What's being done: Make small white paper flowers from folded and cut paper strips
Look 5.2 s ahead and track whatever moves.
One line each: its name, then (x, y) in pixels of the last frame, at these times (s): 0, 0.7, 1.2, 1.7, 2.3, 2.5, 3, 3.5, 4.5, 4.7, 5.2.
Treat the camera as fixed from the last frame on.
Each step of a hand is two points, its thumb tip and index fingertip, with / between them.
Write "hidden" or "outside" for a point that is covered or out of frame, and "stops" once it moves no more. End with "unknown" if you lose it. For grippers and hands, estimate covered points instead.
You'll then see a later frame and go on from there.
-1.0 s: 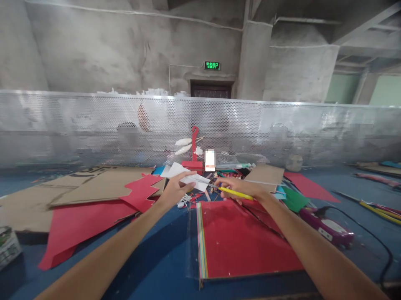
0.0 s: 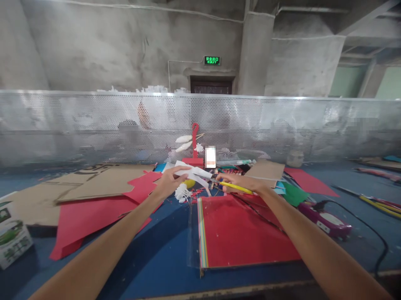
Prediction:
scissors with yellow and red handles: (228, 185) (226, 189) (226, 188) (226, 187) (226, 189) (225, 190) (226, 190) (243, 181) (257, 192) stops
white paper strip: (190, 170) (195, 174) (195, 174) (191, 174) (194, 179) (195, 181) (196, 181) (200, 181) (187, 201) (158, 190) (141, 202)
white paper strip: hidden hidden hidden hidden hidden hidden hidden (206, 200) (212, 185) (211, 186) (206, 187)
left hand: (190, 175)/(191, 169) (195, 180)/(196, 173) (196, 180)/(196, 172) (191, 177)/(195, 170) (192, 182)/(195, 174) (195, 185)/(198, 176) (195, 187)/(198, 177) (193, 184)/(199, 176) (180, 182)/(188, 173) (160, 170)/(165, 164) (158, 182)/(159, 175)
right hand: (221, 191)/(218, 185) (218, 195)/(212, 187) (217, 192)/(215, 188) (218, 192)/(216, 189) (219, 196)/(213, 189) (218, 197)/(212, 189) (221, 197)/(216, 190) (239, 183)/(241, 180) (206, 185)/(208, 187) (206, 183)/(207, 188) (205, 182)/(208, 183)

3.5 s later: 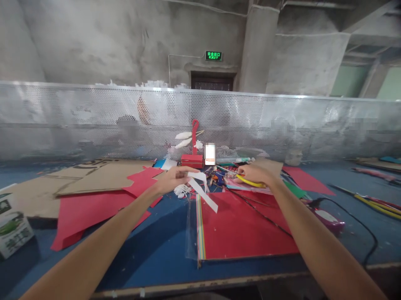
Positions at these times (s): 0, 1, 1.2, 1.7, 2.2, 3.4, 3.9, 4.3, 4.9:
scissors with yellow and red handles: (242, 178) (254, 189) stops
white paper strip: (199, 177) (185, 196) (158, 185) (140, 197) stops
white paper strip: (204, 196) (210, 181) (210, 182) (205, 183) (202, 181) (204, 184) (204, 185) stops
left hand: (192, 180)/(198, 172) (179, 177)/(188, 169) (159, 166)/(164, 160) (157, 178)/(158, 171) (202, 181)/(198, 184) stops
right hand: (237, 180)/(239, 178) (205, 181)/(206, 184) (205, 180)/(206, 184) (204, 178)/(207, 179) (203, 178)/(205, 177) (202, 181)/(201, 178) (202, 182)/(202, 179) stops

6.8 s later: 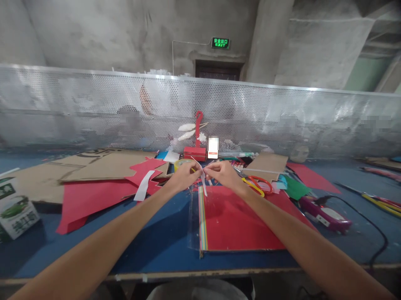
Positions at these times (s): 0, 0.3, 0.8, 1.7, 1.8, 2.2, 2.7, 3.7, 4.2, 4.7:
white paper strip: (203, 177) (203, 177) (202, 173) (205, 172) (205, 172) (204, 174) (204, 176) (203, 178) (184, 155) (191, 163)
white paper strip: hidden hidden hidden hidden hidden hidden hidden hidden (212, 166) (223, 158)
left hand: (203, 171)/(201, 175) (204, 170)/(201, 175) (203, 172)/(201, 176) (208, 171)/(204, 174) (206, 170)/(204, 174) (204, 171)/(202, 175) (203, 172)/(201, 175) (200, 174)/(201, 175) (183, 159)/(182, 161) (192, 160)/(191, 162)
right hand: (206, 171)/(204, 175) (205, 171)/(203, 175) (205, 173)/(203, 175) (206, 170)/(207, 171) (206, 171)/(207, 171) (204, 171)/(206, 172) (208, 173)/(208, 171) (206, 174)/(207, 171) (222, 162)/(223, 162) (222, 156)/(222, 156)

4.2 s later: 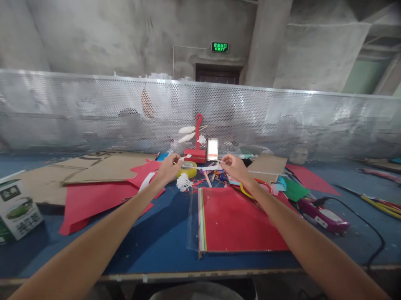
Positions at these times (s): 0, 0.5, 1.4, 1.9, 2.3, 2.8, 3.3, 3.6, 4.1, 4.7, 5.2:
white paper strip: (184, 157) (191, 165) (200, 172) (197, 172) (199, 181) (203, 180) (206, 178) stops
white paper strip: (211, 167) (222, 161) (225, 195) stops
left hand: (183, 161)/(182, 163) (192, 162)/(191, 164) (201, 167)/(202, 168) (198, 169)/(198, 161) (201, 180)/(203, 179) (202, 179)/(199, 181) (201, 182)/(199, 184) (202, 184)/(199, 185) (204, 180)/(201, 181) (205, 181)/(201, 181) (204, 182)/(201, 185)
right hand: (222, 164)/(222, 164) (221, 158)/(222, 159) (202, 173)/(203, 167) (205, 174)/(206, 169) (204, 179)/(204, 174) (200, 189)/(199, 176) (207, 179)/(201, 180) (205, 179)/(202, 180) (208, 177)/(205, 177) (211, 176)/(206, 176) (208, 179)/(205, 179)

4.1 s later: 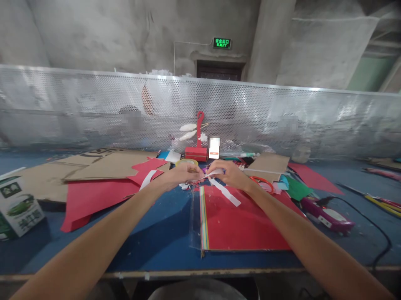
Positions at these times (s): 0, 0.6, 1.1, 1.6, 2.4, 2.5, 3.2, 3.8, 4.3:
left hand: (206, 178)/(203, 179) (206, 179)/(203, 179) (206, 179)/(203, 183) (206, 185)/(204, 186) (207, 181)/(204, 178) (208, 181)/(204, 178) (208, 183)/(206, 178) (206, 181)/(214, 176) (208, 174)/(210, 176)
right hand: (209, 175)/(207, 175) (213, 174)/(208, 174) (209, 177)/(206, 177) (208, 176)/(207, 175) (211, 172)/(210, 167) (212, 172)/(210, 168) (211, 171)/(209, 167) (210, 172)/(208, 171) (209, 176)/(207, 173)

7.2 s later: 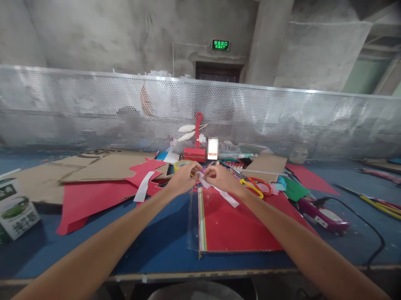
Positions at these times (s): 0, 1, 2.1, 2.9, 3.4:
left hand: (198, 175)/(203, 172) (202, 178)/(200, 182) (203, 177)/(199, 180) stops

